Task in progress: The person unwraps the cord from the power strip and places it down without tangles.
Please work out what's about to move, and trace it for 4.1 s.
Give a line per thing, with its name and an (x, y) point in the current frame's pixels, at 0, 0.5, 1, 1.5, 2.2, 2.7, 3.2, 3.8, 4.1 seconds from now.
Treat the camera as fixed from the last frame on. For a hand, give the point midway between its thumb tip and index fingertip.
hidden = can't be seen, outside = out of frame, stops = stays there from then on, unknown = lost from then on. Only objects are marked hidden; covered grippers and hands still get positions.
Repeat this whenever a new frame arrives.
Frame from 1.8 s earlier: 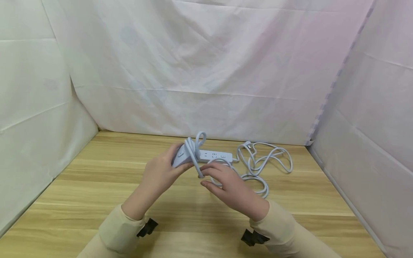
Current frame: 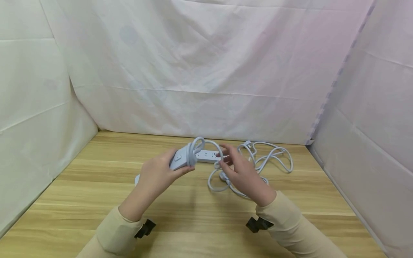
white power strip with cord: (177, 160) (178, 157) (180, 157) (183, 158) (180, 161) (181, 163) (182, 170) (179, 172) (174, 171)
left hand: (188, 163) (187, 160) (191, 160) (194, 161) (189, 162) (188, 167) (189, 176) (187, 178) (182, 176)
right hand: (219, 155) (215, 160) (203, 167) (198, 177) (203, 181) (207, 177) (216, 165) (228, 160) (234, 161)

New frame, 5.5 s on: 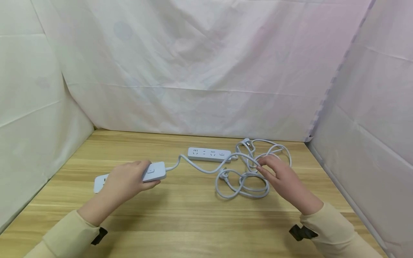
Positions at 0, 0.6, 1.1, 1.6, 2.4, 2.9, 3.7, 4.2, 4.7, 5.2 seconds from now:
white power strip with cord: (145, 174) (140, 179) (138, 183) (139, 184) (140, 181) (139, 180) (132, 169) (131, 166) (131, 161) (129, 161)
left hand: (152, 178) (146, 183) (142, 185) (142, 187) (143, 183) (139, 182) (131, 168) (129, 165) (127, 163) (132, 157)
right hand: (258, 169) (259, 178) (257, 181) (255, 192) (252, 198) (249, 199) (216, 196) (196, 191) (179, 186) (168, 180)

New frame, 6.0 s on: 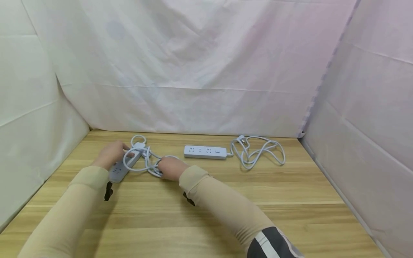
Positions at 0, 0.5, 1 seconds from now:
left hand: (130, 153) (138, 137) (156, 137)
right hand: (162, 177) (164, 171) (172, 167)

